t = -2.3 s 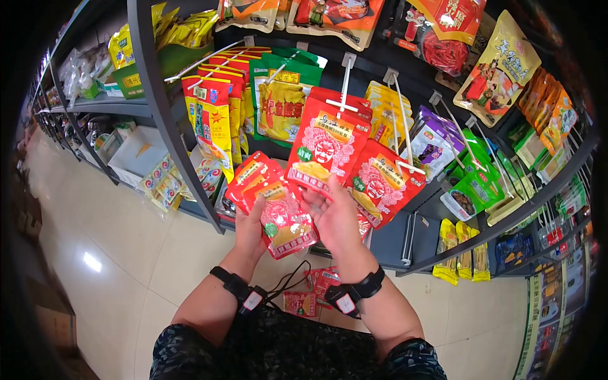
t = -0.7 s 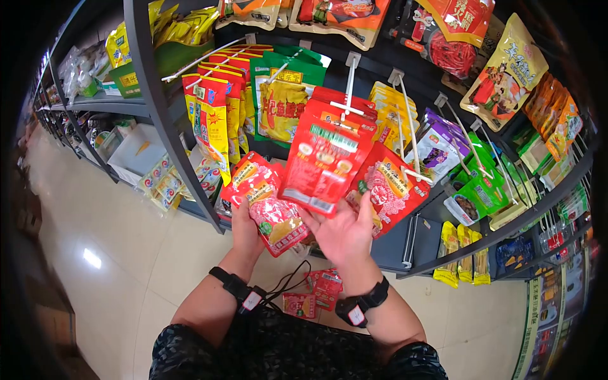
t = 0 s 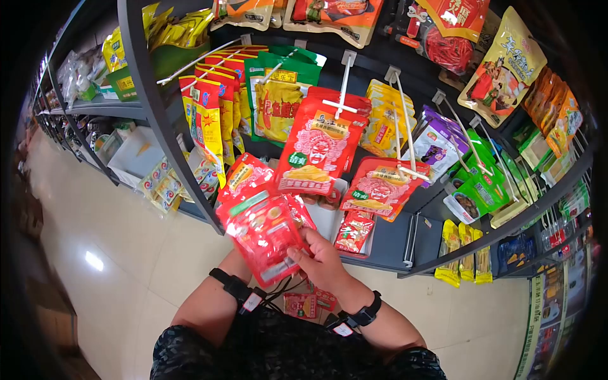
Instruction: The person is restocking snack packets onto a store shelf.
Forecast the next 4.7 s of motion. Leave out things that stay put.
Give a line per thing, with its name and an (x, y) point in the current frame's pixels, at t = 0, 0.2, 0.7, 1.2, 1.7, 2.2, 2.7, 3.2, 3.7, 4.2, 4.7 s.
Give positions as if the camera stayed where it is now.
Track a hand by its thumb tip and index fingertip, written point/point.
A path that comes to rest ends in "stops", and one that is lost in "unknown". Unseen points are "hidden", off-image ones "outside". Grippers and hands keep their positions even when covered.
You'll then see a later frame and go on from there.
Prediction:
red pickled mustard packet: (267, 236) (281, 213) (322, 153) (323, 145) (320, 134) (324, 124) (324, 124) (324, 124) (324, 124) hidden hidden
red pickled mustard packet: (278, 220) (278, 220) (280, 221) (274, 213) (272, 211) (278, 215) (287, 214) (298, 220) (315, 181) (322, 157) (323, 142)
red pickled mustard packet: hidden hidden hidden hidden hidden hidden hidden hidden (286, 237) (285, 233) (276, 222)
right hand: (289, 248)/(286, 239) (299, 242)/(297, 231) (329, 186)/(330, 179) (330, 177)/(323, 177) (300, 180)/(307, 142) (294, 175)/(309, 144) (285, 228)/(304, 199) (308, 215)/(315, 216) (332, 185)/(336, 165) (340, 154)/(340, 141) (276, 239)/(299, 198)

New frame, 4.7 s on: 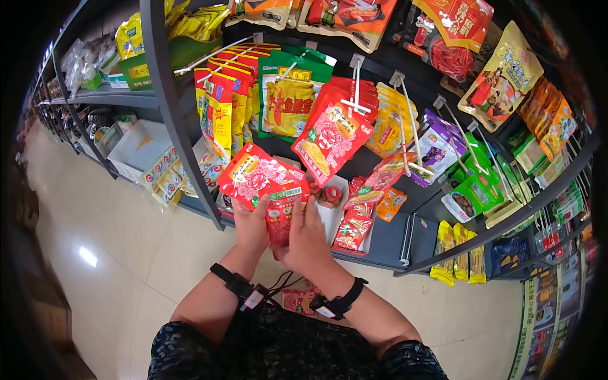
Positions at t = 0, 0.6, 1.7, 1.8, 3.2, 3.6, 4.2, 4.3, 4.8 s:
red pickled mustard packet: (285, 215) (337, 170) (344, 138) (344, 138) (344, 138) hidden hidden hidden hidden
red pickled mustard packets: (257, 179) (262, 184) (280, 190) (280, 191) (318, 180) (344, 156) (341, 139) (345, 139) (340, 133)
left hand: (267, 193)/(248, 178) (256, 188)/(246, 176) (275, 193)/(255, 176) (273, 192)/(254, 176) (311, 162)/(312, 138) (329, 133)/(330, 123) (336, 112)/(322, 108) (334, 118)/(314, 120) (318, 237)/(311, 232)
right hand: (284, 231)/(307, 192) (335, 174)/(334, 161) (291, 207)/(300, 199) (292, 208)/(299, 199) (344, 170)/(340, 165) (345, 228)/(348, 215) (410, 199)/(422, 199) (407, 204)/(414, 208) (364, 293)/(362, 279)

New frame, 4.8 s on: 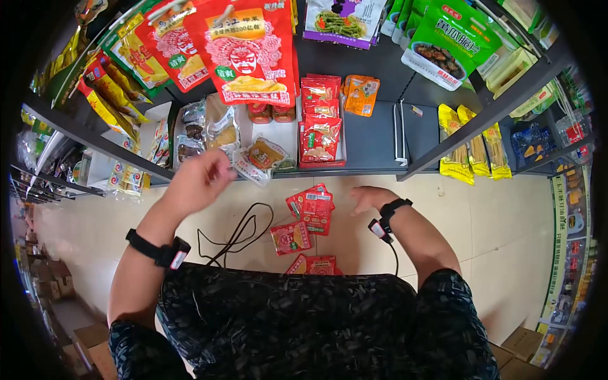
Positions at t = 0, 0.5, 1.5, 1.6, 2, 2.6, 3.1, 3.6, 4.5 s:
red pickled mustard packet: (316, 213) (317, 217) (335, 192) (325, 183) (246, 150) (168, 111) (182, 59) (195, 51) hidden
red pickled mustard packet: (302, 200) (302, 200) (326, 171) (316, 154) (250, 170) (197, 155) (202, 146) (183, 142) (176, 66)
red pickled mustard packet: (291, 237) (293, 237) hidden hidden hidden hidden hidden hidden (189, 145)
left hand: (228, 166)/(218, 163) (284, 238)/(284, 229) (309, 211)/(311, 205) (310, 187)/(315, 182) (193, 149)/(233, 142) (172, 148)/(200, 135) (171, 147)/(196, 134) (171, 147)/(178, 132) (153, 150)/(177, 133)
right hand: (355, 212)/(351, 194) (320, 208)/(309, 184) (345, 198)/(338, 188) (338, 191)/(329, 178) (262, 149)/(258, 143) (180, 138)/(151, 108) (170, 90)/(148, 74) (191, 164)/(188, 120) (170, 87)/(175, 67)

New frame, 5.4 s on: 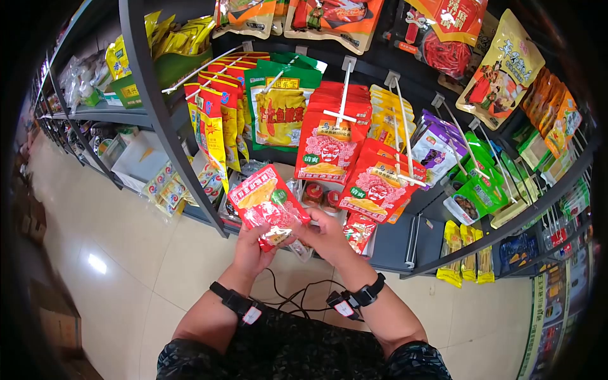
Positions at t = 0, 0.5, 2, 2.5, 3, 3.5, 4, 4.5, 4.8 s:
red pickled mustard packet: (269, 206) (269, 206) (324, 141) stops
red pickled mustard packet: (339, 332) (339, 332) (339, 332) (339, 332) (339, 332) (328, 337) (332, 340) (333, 352) (370, 325)
left hand: (266, 222)/(270, 200) (256, 211)/(266, 198) (293, 236)/(296, 220) (301, 297)/(307, 293) (311, 308)/(316, 293) (323, 303)/(327, 291) (318, 273)/(322, 263) (312, 248)/(316, 242) (316, 246)/(321, 240)
right hand: (295, 221)/(297, 212) (288, 229)/(287, 221) (326, 219)/(318, 205) (334, 342)/(328, 322) (324, 344)/(321, 334) (312, 340)/(298, 328) (326, 346)/(324, 342) (330, 347)/(325, 344) (371, 322)/(365, 315)

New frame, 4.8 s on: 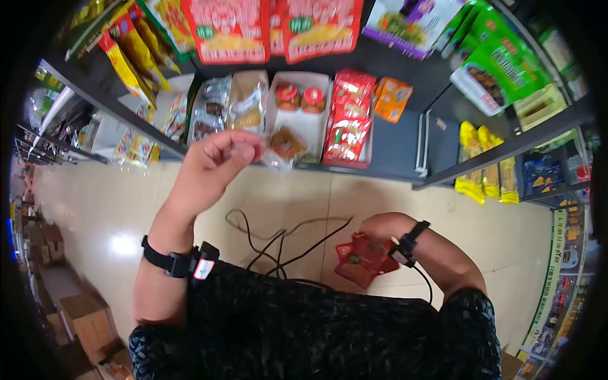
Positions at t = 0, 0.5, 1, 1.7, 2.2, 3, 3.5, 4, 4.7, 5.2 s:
red pickled mustard packet: (366, 258) (235, 57) (144, 87) (151, 53) (196, 20) outside hidden hidden hidden hidden
red pickled mustard packet: hidden hidden (171, 76) (142, 101) (158, 91) (169, 95) (226, 38) (243, 20) outside hidden
red pickled mustard packet: hidden hidden (140, 34) (112, 58) (106, 89) (124, 73) (129, 81) (128, 78) (192, 56) (213, 3)
left hand: (249, 148)/(258, 139) (206, 124)/(250, 69) (157, 103)/(181, 72) (136, 102)/(148, 79) (133, 112)/(136, 101) (141, 103)/(132, 93) (115, 112)/(122, 92) (108, 117)/(120, 90) (199, 79)/(191, 46) (238, 24)/outside
right hand: (373, 250)/(366, 240) (305, 94)/(304, 68) (226, 97)/(270, 55) (235, 11)/(238, 12) outside (150, 91)/(170, 20) (225, 8)/(234, 5) (245, 10)/outside (231, 24)/(243, 12) outside

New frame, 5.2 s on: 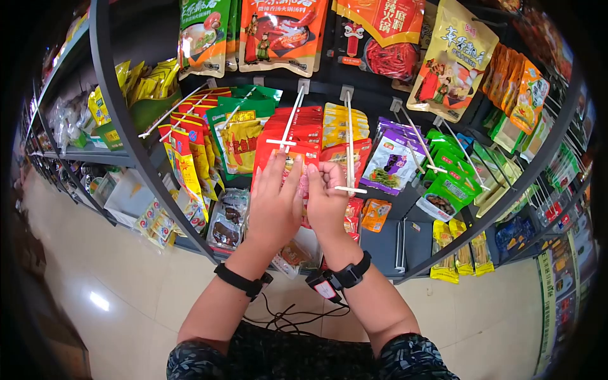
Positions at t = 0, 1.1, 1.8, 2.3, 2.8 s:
red pickled mustard packet: (289, 176) (291, 162) hidden hidden hidden
red pickled mustard packets: (347, 161) (341, 235) (288, 191) (289, 182) (290, 160)
left hand: (296, 188)/(297, 156) (321, 195)/(312, 169) (280, 153)/(279, 152) (280, 144)/(278, 140) (269, 147)/(248, 133)
right hand: (311, 166)/(313, 165) (355, 191)/(349, 188) (330, 231)/(331, 212) (381, 242)/(378, 236) (396, 267)/(396, 263)

